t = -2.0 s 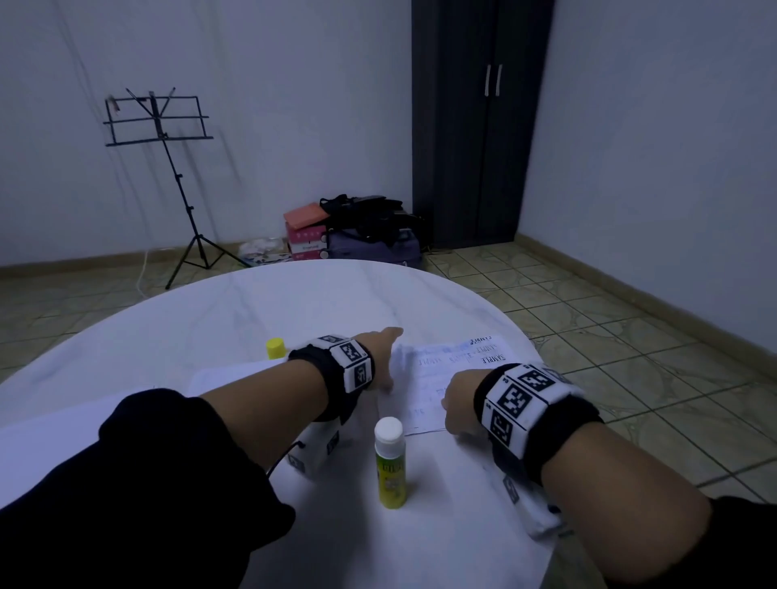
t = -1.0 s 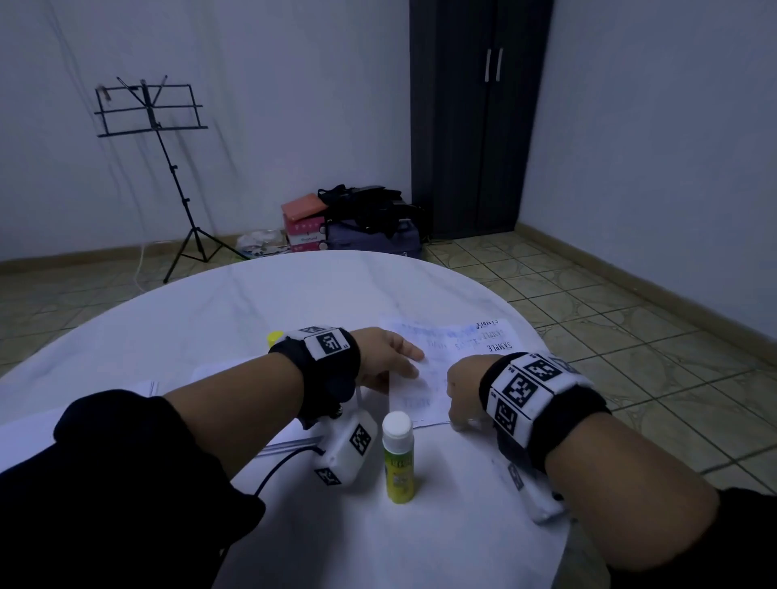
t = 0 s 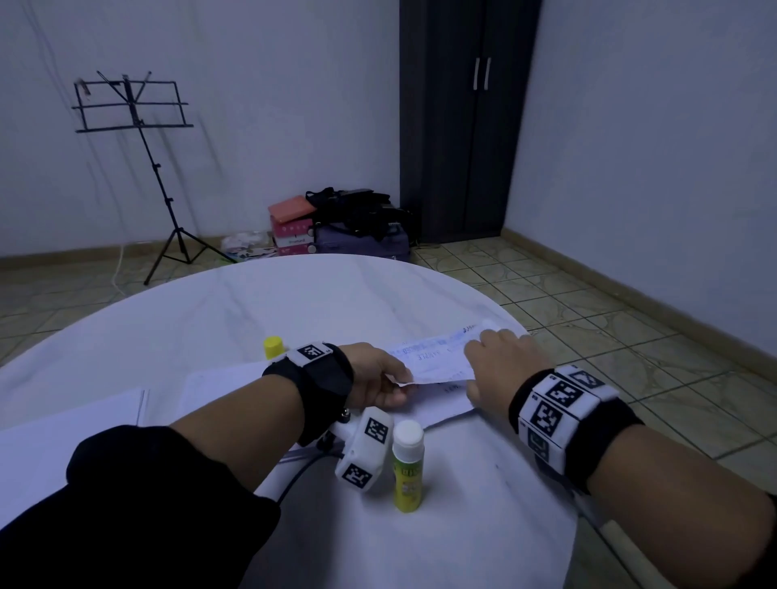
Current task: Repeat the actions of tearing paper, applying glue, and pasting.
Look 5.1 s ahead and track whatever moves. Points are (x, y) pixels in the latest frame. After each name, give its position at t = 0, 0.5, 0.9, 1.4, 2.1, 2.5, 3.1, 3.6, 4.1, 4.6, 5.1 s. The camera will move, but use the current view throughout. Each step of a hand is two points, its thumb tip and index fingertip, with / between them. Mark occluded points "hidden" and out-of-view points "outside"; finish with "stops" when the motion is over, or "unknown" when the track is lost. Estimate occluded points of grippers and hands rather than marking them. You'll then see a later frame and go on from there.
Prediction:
yellow glue stick: (408, 466) (408, 466) (408, 466) (408, 466) (409, 470) (392, 466) (145, 505) (337, 466) outside outside (336, 501)
paper sheet with faint blue and black stamps: (452, 357) (465, 363) (465, 353) (414, 348) (268, 485) outside outside (278, 586) outside (279, 584) (284, 577)
left hand: (406, 383)/(411, 379) (400, 390)/(408, 380) (394, 388)/(405, 373) (326, 360)/(344, 343) (161, 563)/(185, 504) outside/(190, 556) outside/(169, 585) outside/(189, 535) outside/(168, 569) outside/(168, 521) outside/(169, 518)
right hand: (473, 367)/(470, 355) (467, 429)/(467, 433) (455, 419)/(461, 390) (476, 409)/(480, 414) (394, 498)/(406, 475) (367, 470)/(396, 428) (135, 482)/(166, 494) (331, 449)/(355, 458) outside outside (318, 472)/(349, 498)

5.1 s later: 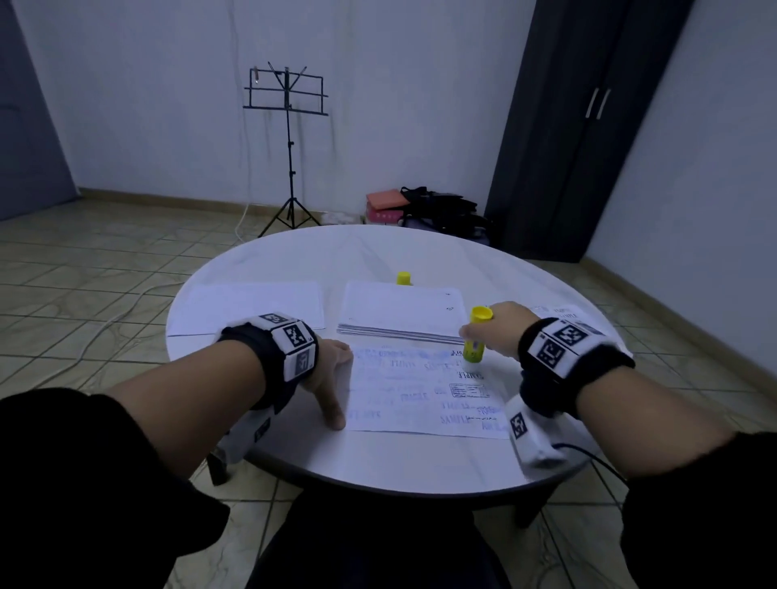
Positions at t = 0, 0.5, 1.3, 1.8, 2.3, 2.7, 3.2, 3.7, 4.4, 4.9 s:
yellow glue stick: (476, 339) (495, 376) (531, 356) stops
paper sheet with faint blue and black stamps: (421, 390) (423, 392) (427, 394) (357, 378) stops
blank white paper sheet: (249, 305) (249, 305) (249, 305) (249, 305) (254, 316) (250, 311) (251, 306) (253, 299) (266, 294) (325, 262)
left hand: (342, 420)/(348, 347) (341, 420)/(340, 361) (349, 424)/(351, 337) (237, 339)/(234, 332) (219, 324)/(206, 282) (208, 328)/(213, 264) (211, 298)/(194, 301) (215, 287)/(215, 291) (213, 289)/(211, 294) (269, 292)/(255, 292)
right hand: (460, 329)/(482, 342) (501, 388)/(513, 381) (512, 400)/(539, 388) (317, 347)/(327, 352) (277, 326)/(280, 315) (271, 323)/(278, 322) (260, 339)/(278, 329) (243, 330)/(267, 296) (310, 277)/(313, 276) (381, 281)/(375, 261)

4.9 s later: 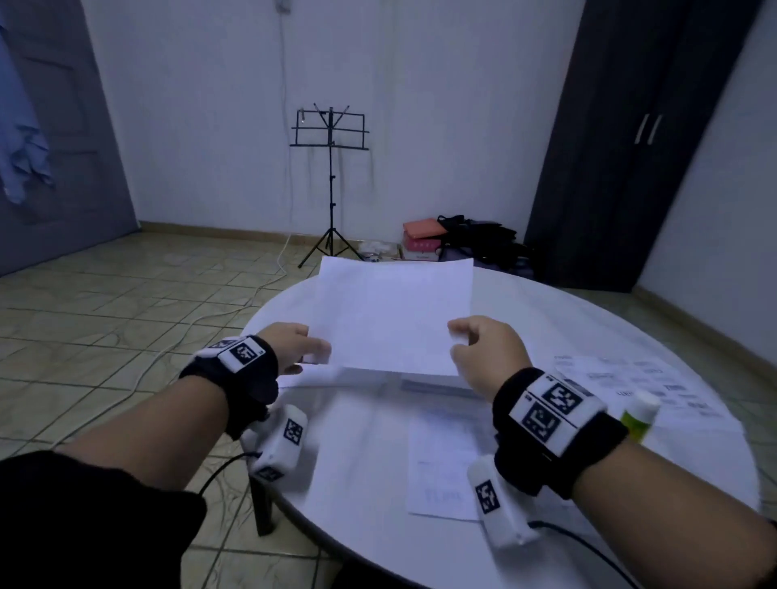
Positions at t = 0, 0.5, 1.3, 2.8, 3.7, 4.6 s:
blank white paper sheet: (391, 316) (508, 436) (516, 471) (511, 475) (506, 472) (504, 474)
left hand: (337, 351)/(322, 349) (424, 458)/(432, 442) (429, 495)/(435, 480) (429, 502)/(429, 436) (419, 502)/(421, 419) (435, 462)/(447, 420)
right hand: (458, 343)/(448, 319) (597, 478)/(631, 488) (601, 510)/(634, 510) (608, 508)/(599, 480) (582, 524)/(567, 454) (582, 526)/(557, 465)

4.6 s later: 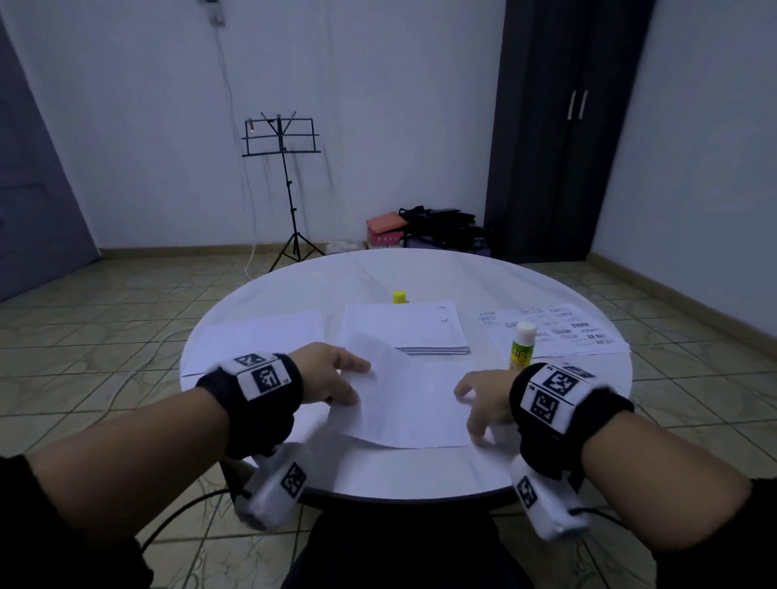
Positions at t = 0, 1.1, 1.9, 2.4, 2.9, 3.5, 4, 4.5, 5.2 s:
blank white paper sheet: (407, 398) (397, 312) (396, 295) stops
paper sheet with black FRAGILE and SAMPLE stamps: (551, 330) (551, 330) (551, 330) (551, 330) (530, 328) (537, 328) (534, 328) (540, 326) (540, 323)
left hand: (353, 400)/(367, 368) (368, 360)/(352, 331) (477, 377)/(462, 354) (503, 328)/(481, 323) (493, 350)/(466, 341) (502, 339)/(483, 317) (495, 325)/(483, 298) (499, 313)/(500, 309) (508, 325)/(506, 325)
right hand: (472, 430)/(462, 391) (434, 357)/(445, 338) (498, 428)/(502, 420) (561, 354)/(554, 339) (552, 366)/(545, 354) (554, 368)/(543, 353) (555, 364)/(546, 347) (557, 356)/(544, 345) (553, 365)/(546, 349)

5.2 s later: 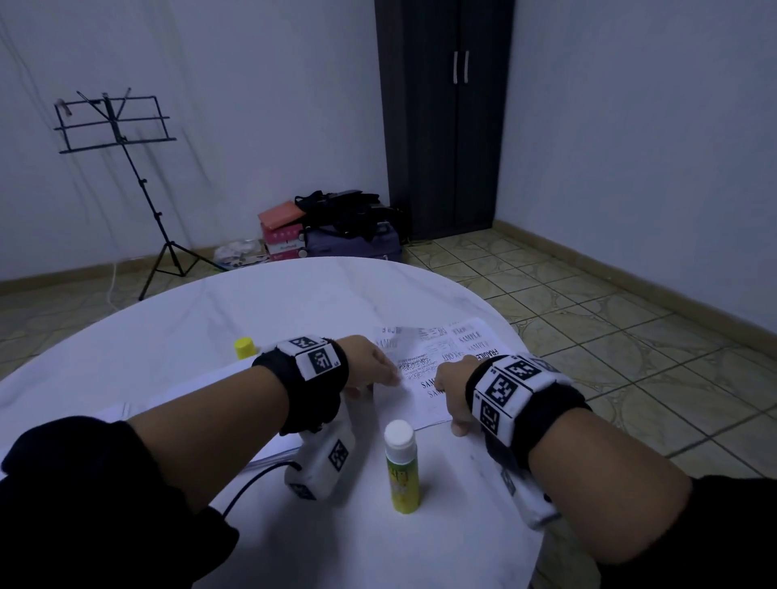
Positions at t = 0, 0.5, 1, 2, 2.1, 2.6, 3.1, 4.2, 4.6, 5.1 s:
yellow glue stick: (402, 466) (402, 466) (402, 466) (402, 466) (402, 466) (402, 466) (403, 470) (87, 541) (239, 498) (111, 588)
paper sheet with black FRAGILE and SAMPLE stamps: (439, 367) (440, 360) (435, 359) (446, 345) (445, 344) (407, 337) (241, 491) outside outside outside
left hand: (398, 379)/(397, 379) (406, 374)/(412, 366) (397, 388)/(408, 378) (390, 392)/(400, 374) (388, 393)/(398, 373) (353, 359)/(364, 331) (159, 533)/(213, 454) outside outside outside/(144, 562)
right hand: (461, 427)/(451, 397) (454, 432)/(450, 401) (453, 426)/(433, 380) (457, 395)/(460, 375) (462, 389)/(462, 359) (481, 397)/(480, 387) (399, 535)/(390, 472) (61, 530)/(108, 521) (223, 487)/(252, 485) (84, 579)/(135, 567)

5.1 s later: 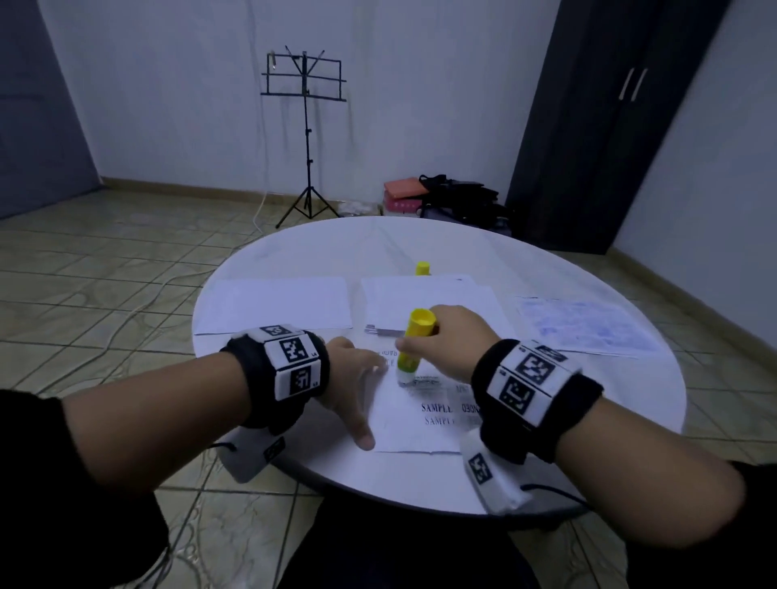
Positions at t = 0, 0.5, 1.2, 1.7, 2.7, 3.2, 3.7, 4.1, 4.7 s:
yellow glue stick: (414, 346) (409, 399) (522, 341) (577, 403) (581, 365) (568, 359) (568, 359) hidden hidden
paper sheet with black FRAGILE and SAMPLE stamps: (439, 407) (444, 433) (473, 406) (462, 403) (468, 406) (431, 404) hidden hidden hidden
left hand: (376, 447)/(381, 362) (373, 450)/(391, 374) (370, 447)/(407, 370) (367, 447)/(405, 368) (384, 438)/(405, 359) (326, 356)/(320, 348) (230, 298)/(220, 263) (232, 304)/(237, 264) (246, 282)/(240, 287)
right hand: (396, 338)/(419, 344) (390, 393)/(413, 393) (503, 334)/(527, 345) (566, 420)/(573, 403) (569, 396)/(579, 383) (419, 357)/(421, 384) (306, 322)/(313, 318) (312, 313)/(314, 316) (269, 336)/(307, 316)

